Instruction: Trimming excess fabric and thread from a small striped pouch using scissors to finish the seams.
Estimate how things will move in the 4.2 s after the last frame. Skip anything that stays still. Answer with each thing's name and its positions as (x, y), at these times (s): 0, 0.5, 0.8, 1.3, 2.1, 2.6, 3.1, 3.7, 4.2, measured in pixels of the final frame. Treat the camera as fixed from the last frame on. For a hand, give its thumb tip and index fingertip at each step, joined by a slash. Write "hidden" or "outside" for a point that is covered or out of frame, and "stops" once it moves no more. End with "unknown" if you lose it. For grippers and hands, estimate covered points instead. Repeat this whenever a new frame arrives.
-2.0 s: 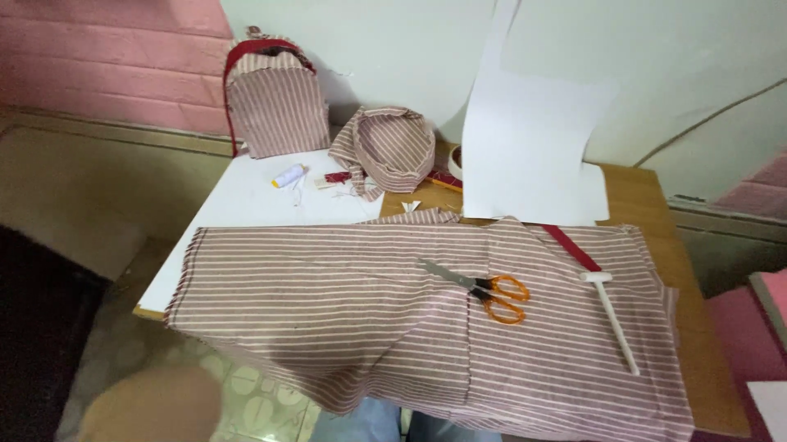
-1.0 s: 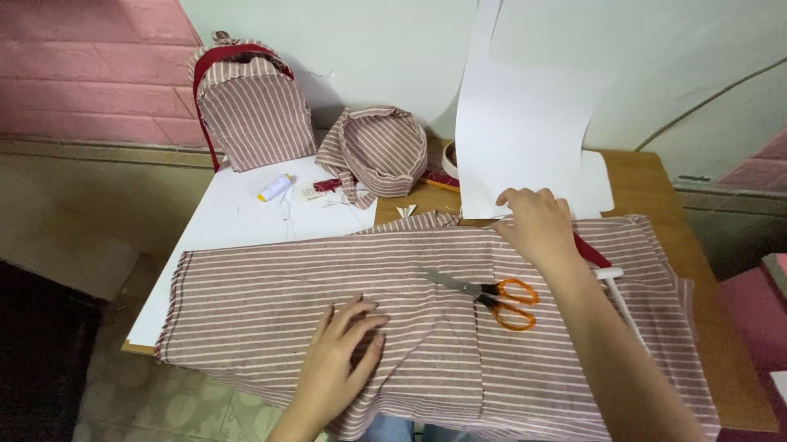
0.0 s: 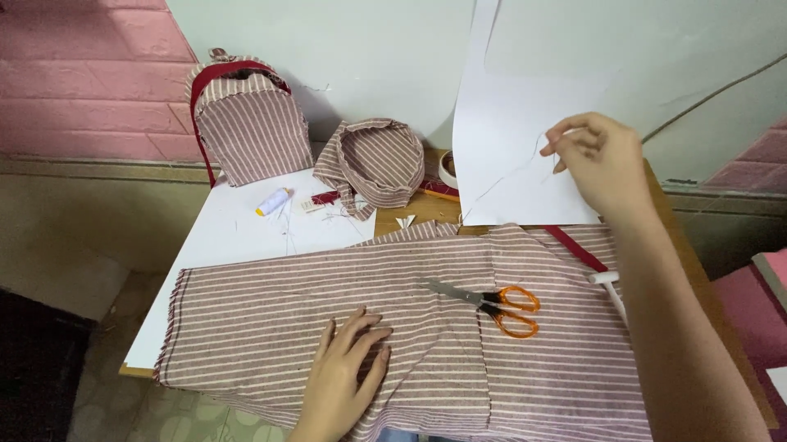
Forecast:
loose thin thread: (516, 169) (494, 167) (452, 160) hidden hidden hidden hidden hidden hidden
right hand: (551, 137)/(549, 137) (507, 139)/(504, 141) (455, 125)/(450, 135) (459, 238)/(471, 233) (453, 164)/(446, 172) (464, 205)/(459, 210) (460, 206)/(460, 215) (452, 208)/(455, 215) (449, 192)/(447, 201)

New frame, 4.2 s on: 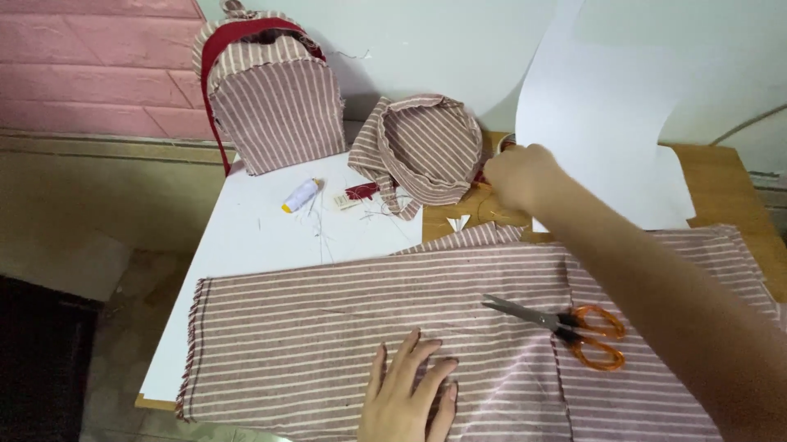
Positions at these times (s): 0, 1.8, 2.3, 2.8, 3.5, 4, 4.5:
orange-handled scissors: (563, 325) (620, 335) outside outside outside outside outside
left hand: (452, 387)/(454, 369) outside outside/(233, 415) outside outside outside outside/(527, 432)
right hand: (519, 191)/(518, 202) (611, 349)/(619, 353) outside outside outside outside outside

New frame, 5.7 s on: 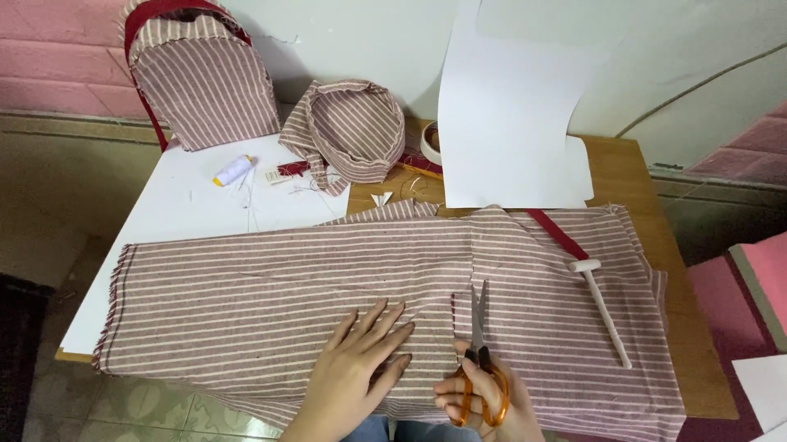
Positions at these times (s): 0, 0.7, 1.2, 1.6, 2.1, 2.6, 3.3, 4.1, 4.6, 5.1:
orange-handled scissors: (478, 352) (476, 359) (480, 356) (475, 353) (478, 345) (503, 376) (519, 348) (499, 151) (503, 149) (515, 140)
left hand: (406, 360)/(413, 326) (405, 359)/(412, 326) (404, 356)/(412, 328) (401, 355)/(407, 324) (402, 356)/(410, 322) (447, 287)/(447, 277) (469, 269)/(468, 269) (505, 244)/(499, 247) (436, 187)/(430, 151) unknown
right hand: (464, 358)/(454, 345) (454, 363)/(450, 351) (458, 360)/(454, 351) (456, 358)/(448, 340) (458, 352)/(452, 338) (477, 387)/(499, 351) (500, 364)/(519, 322) (489, 161)/(511, 138) (487, 160)/(516, 133) (500, 151)/(525, 128)

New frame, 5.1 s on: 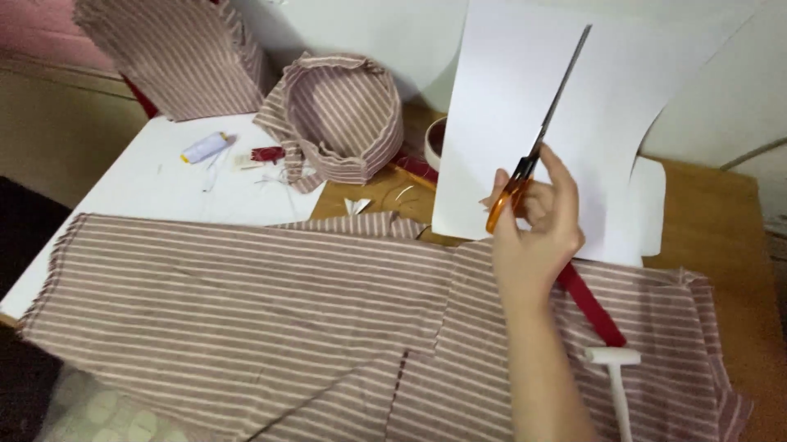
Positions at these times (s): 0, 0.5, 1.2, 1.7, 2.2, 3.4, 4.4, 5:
orange-handled scissors: (526, 166) (500, 175) (484, 179) (467, 180) (491, 176) (492, 181) (509, 178) (527, 178)
right hand: (501, 179)/(544, 151) (482, 182)/(518, 152) (466, 202)/(496, 155) (455, 212)/(472, 160) (471, 197)/(496, 158) (472, 194)/(501, 162) (486, 193)/(519, 160) (505, 187)/(547, 156)

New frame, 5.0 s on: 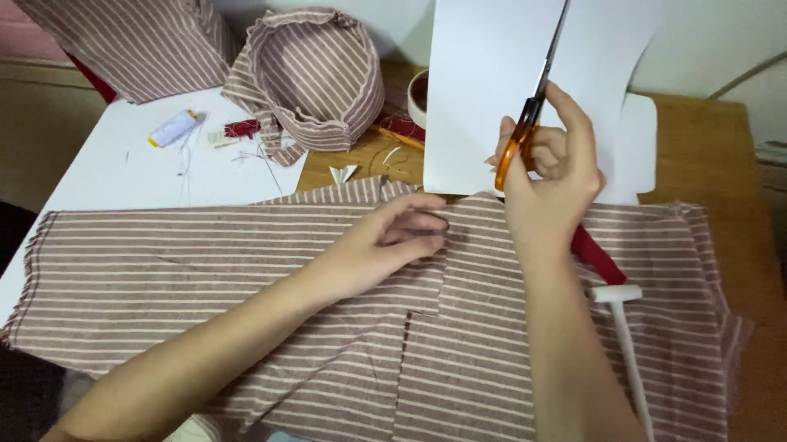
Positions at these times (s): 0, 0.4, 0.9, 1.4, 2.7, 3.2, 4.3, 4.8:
orange-handled scissors: (530, 113) (576, 103) (516, 146) (523, 150) (535, 140) (526, 141) (552, 128) (562, 134)
left hand: (438, 247)/(451, 208) (464, 239)/(486, 201) (463, 210)/(461, 156) (447, 195)/(447, 168) (443, 192)/(446, 170) (456, 212)/(455, 177) (468, 223)/(465, 158) (464, 213)/(465, 156)
right hand: (507, 125)/(551, 85) (541, 117)/(599, 70) (491, 170)/(530, 128) (499, 176)/(533, 131) (509, 163)/(546, 120) (502, 167)/(537, 122) (522, 143)/(553, 98) (522, 148)/(554, 113)

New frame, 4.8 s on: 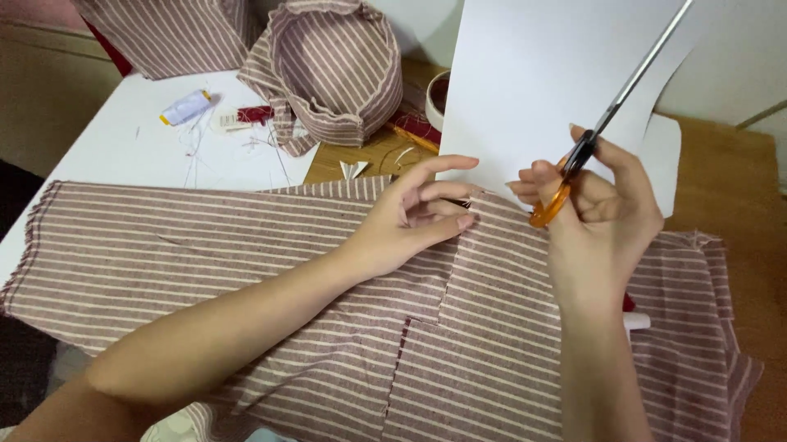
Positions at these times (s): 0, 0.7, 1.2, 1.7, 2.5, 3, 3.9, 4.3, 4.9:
orange-handled scissors: (580, 153) (585, 141) (594, 139) (567, 140) (503, 165) (428, 178) (412, 160) (418, 162) (421, 167)
left hand: (470, 225)/(477, 167) (405, 144)/(408, 114) (349, 91)/(345, 61) (373, 75)/(358, 60) (411, 190)/(425, 169) (414, 201)/(426, 190) (394, 177)/(405, 151) (396, 180)/(406, 152) (399, 188)/(414, 174)
right hand: (537, 164)/(575, 131) (542, 184)/(612, 120) (548, 182)/(611, 119) (529, 182)/(600, 113) (490, 204)/(517, 152) (441, 222)/(447, 171) (445, 224)/(439, 171) (448, 205)/(452, 172) (439, 216)/(432, 196)

